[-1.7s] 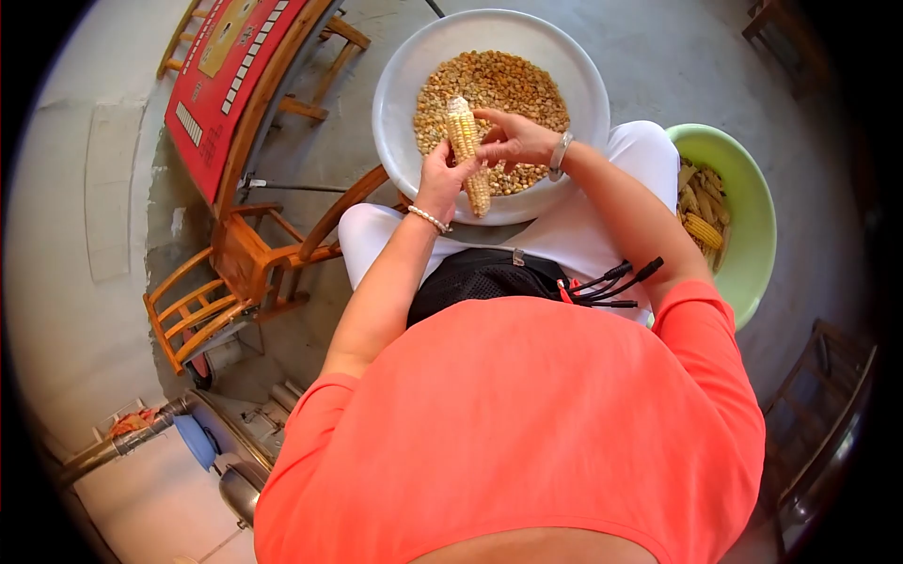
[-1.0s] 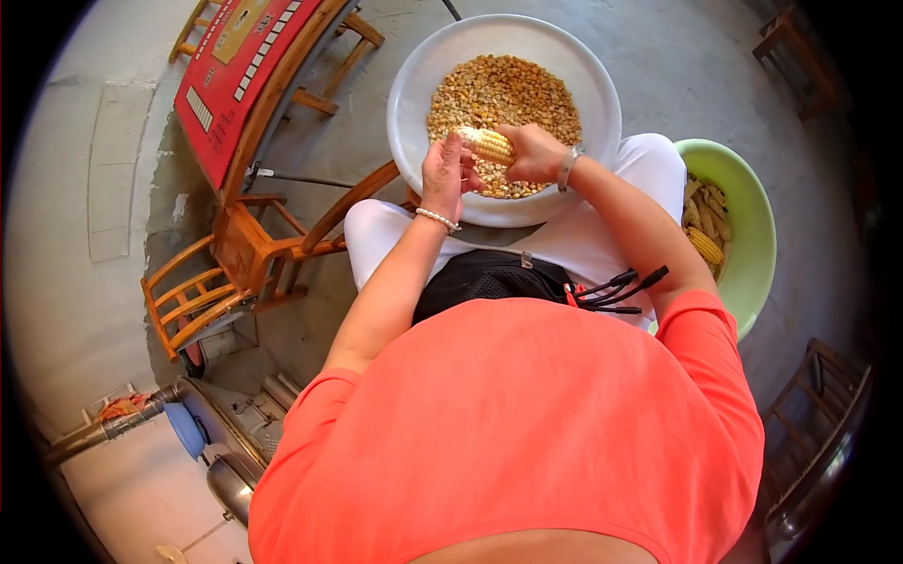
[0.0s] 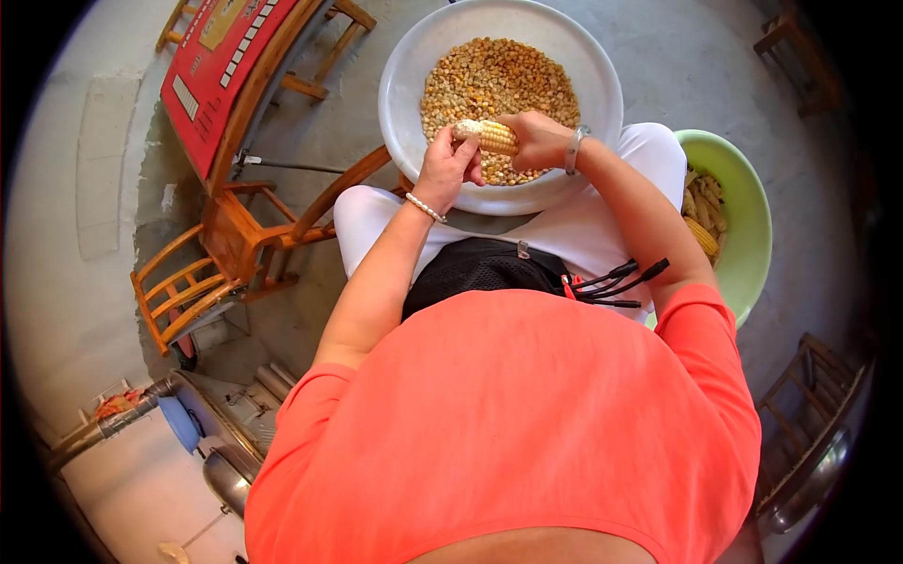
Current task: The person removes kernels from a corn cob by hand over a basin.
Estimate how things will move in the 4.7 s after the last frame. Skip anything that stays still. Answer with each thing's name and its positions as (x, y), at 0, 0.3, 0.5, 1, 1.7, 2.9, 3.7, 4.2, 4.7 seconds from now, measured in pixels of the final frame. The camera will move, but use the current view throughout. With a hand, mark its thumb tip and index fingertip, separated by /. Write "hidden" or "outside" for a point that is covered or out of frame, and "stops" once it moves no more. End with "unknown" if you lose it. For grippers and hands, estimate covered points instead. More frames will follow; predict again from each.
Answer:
left hand: (475, 139)/(474, 138) (481, 141)/(480, 134) (488, 137)/(484, 135) (482, 143)/(478, 137) (474, 134)/(477, 127) (463, 123)/(471, 141) (468, 130)/(474, 138) stops
right hand: (519, 162)/(507, 144) (519, 161)/(506, 143) (516, 158)/(508, 139) (512, 171)/(505, 151) (501, 143)/(501, 115) (500, 142)/(500, 132) (512, 143)/(497, 121) (511, 148)/(504, 132) (509, 148)/(504, 134)

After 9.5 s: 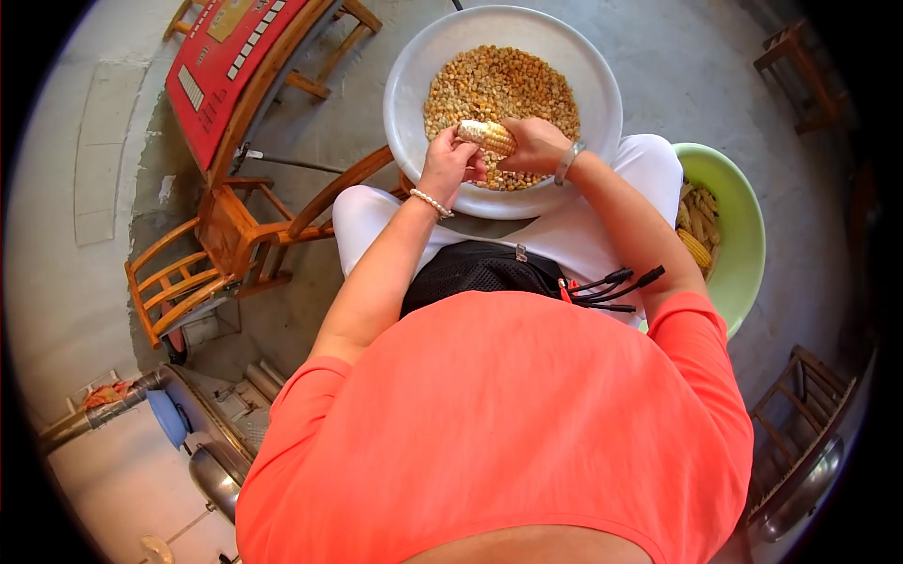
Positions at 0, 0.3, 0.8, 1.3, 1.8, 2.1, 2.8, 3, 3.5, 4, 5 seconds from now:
pale yellow corn cob: (508, 142) (508, 145) (507, 149) (506, 150) (510, 150) (511, 154) (509, 140) (504, 123) (460, 142) (478, 160) (486, 179)
left hand: (476, 140)/(476, 136) (483, 131)/(477, 139) (481, 138)/(476, 142) (483, 142)/(478, 137) (487, 147)/(482, 124) (485, 147)/(485, 139) (449, 122)/(455, 123) (483, 128)/(486, 134) (475, 143)/(475, 125) (483, 138)/(493, 143) (515, 176)/(504, 163)
right hand: (506, 162)/(508, 141) (515, 157)/(515, 143) (510, 165)/(508, 148) (511, 169)/(506, 152) (514, 171)/(506, 155) (514, 174)/(507, 155) (508, 157)/(508, 134) (503, 144)/(500, 103) (500, 113)/(494, 98) (510, 103)/(495, 77) (491, 124)/(493, 125)

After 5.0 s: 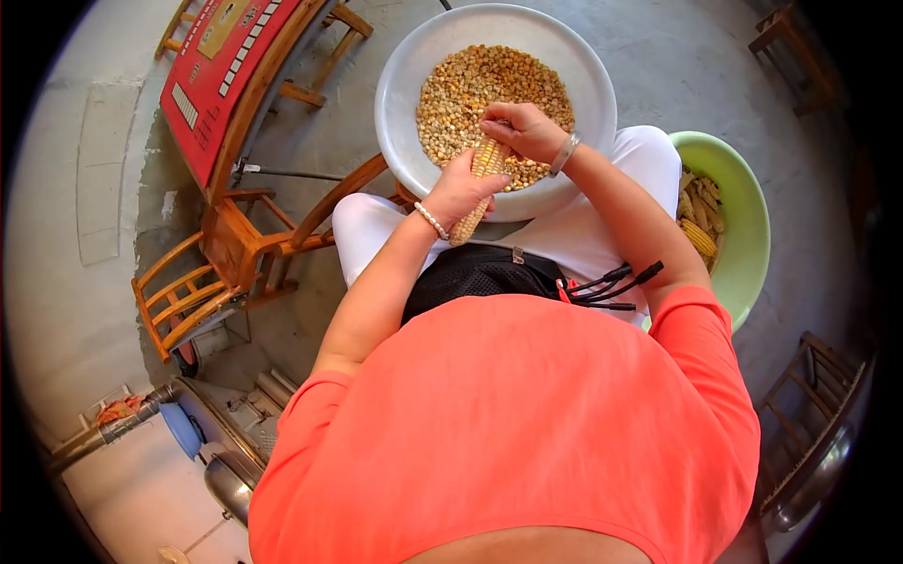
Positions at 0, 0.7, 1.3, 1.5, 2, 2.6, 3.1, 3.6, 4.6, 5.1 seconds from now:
left hand: (508, 178)/(497, 166) (496, 162)/(501, 161) (473, 152)/(487, 159) (470, 152)/(485, 160) (497, 164)/(497, 163) (472, 149)/(491, 149) (466, 146)/(492, 154) (483, 152)/(494, 159) (464, 148)/(488, 153) (470, 150)/(490, 155)
right hand: (482, 127)/(485, 128) (498, 106)/(487, 117) (495, 131)/(483, 121) (494, 131)/(483, 124) (482, 122)/(489, 123) (502, 109)/(486, 112) (498, 130)/(485, 124) (484, 127)/(484, 131) (499, 114)/(487, 102) (490, 122)/(481, 112)

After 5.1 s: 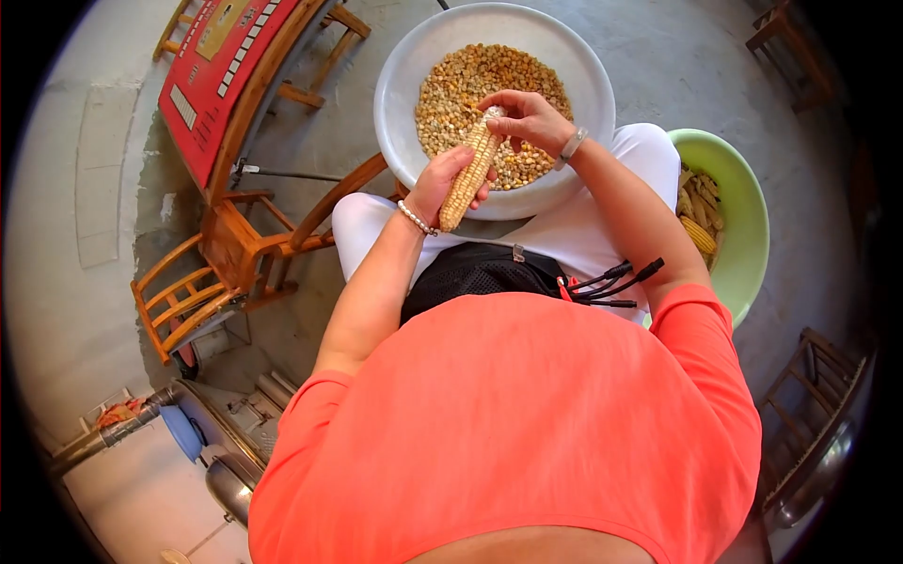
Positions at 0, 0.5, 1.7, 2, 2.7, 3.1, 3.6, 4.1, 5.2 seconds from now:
pale yellow corn cob: (470, 171) (472, 173) (476, 174) (477, 175) (480, 177) (486, 178) (483, 177) (486, 179) (476, 170)
left hand: (469, 148)/(489, 153) (472, 148)/(491, 156) (480, 151)/(495, 156) (481, 151)/(494, 157) (490, 154)/(497, 163) (502, 161)/(501, 168) (497, 158)/(502, 165) (502, 161)/(498, 170) (485, 156)/(493, 155)
right hand: (489, 120)/(479, 111) (491, 107)/(482, 114) (495, 128)/(487, 123) (488, 122)/(486, 125) (490, 115)/(489, 127) (495, 112)/(492, 118) (498, 129)/(494, 130) (493, 124)/(491, 128) (495, 106)/(486, 113)

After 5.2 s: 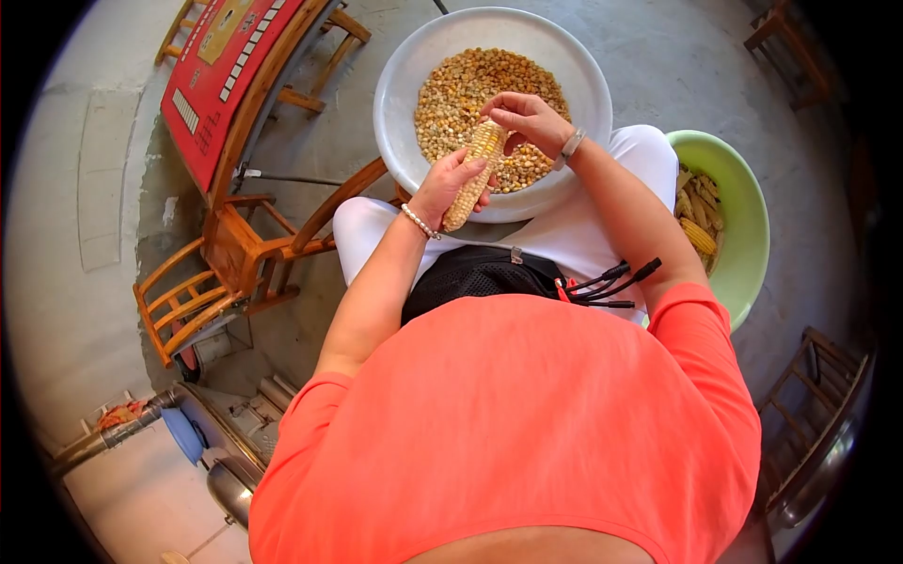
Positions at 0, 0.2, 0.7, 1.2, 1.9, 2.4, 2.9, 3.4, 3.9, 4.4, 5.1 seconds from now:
left hand: (482, 159)/(491, 158) (486, 160)/(491, 161) (489, 164)/(492, 162) (484, 162)/(490, 162) (481, 159)/(489, 163) (483, 158)/(488, 165) (488, 158)/(492, 164) (476, 154)/(487, 158) (469, 151)/(484, 157) (489, 158)/(486, 149) (506, 174)/(496, 156)
right hand: (492, 109)/(483, 116) (490, 115)/(485, 118) (490, 122)/(489, 123) (493, 121)/(485, 122) (493, 125)/(485, 128) (487, 121)/(481, 125) (493, 123)/(480, 124) (496, 128)/(480, 121) (497, 127)/(486, 120) (494, 117)/(488, 111) (493, 125)/(493, 127)

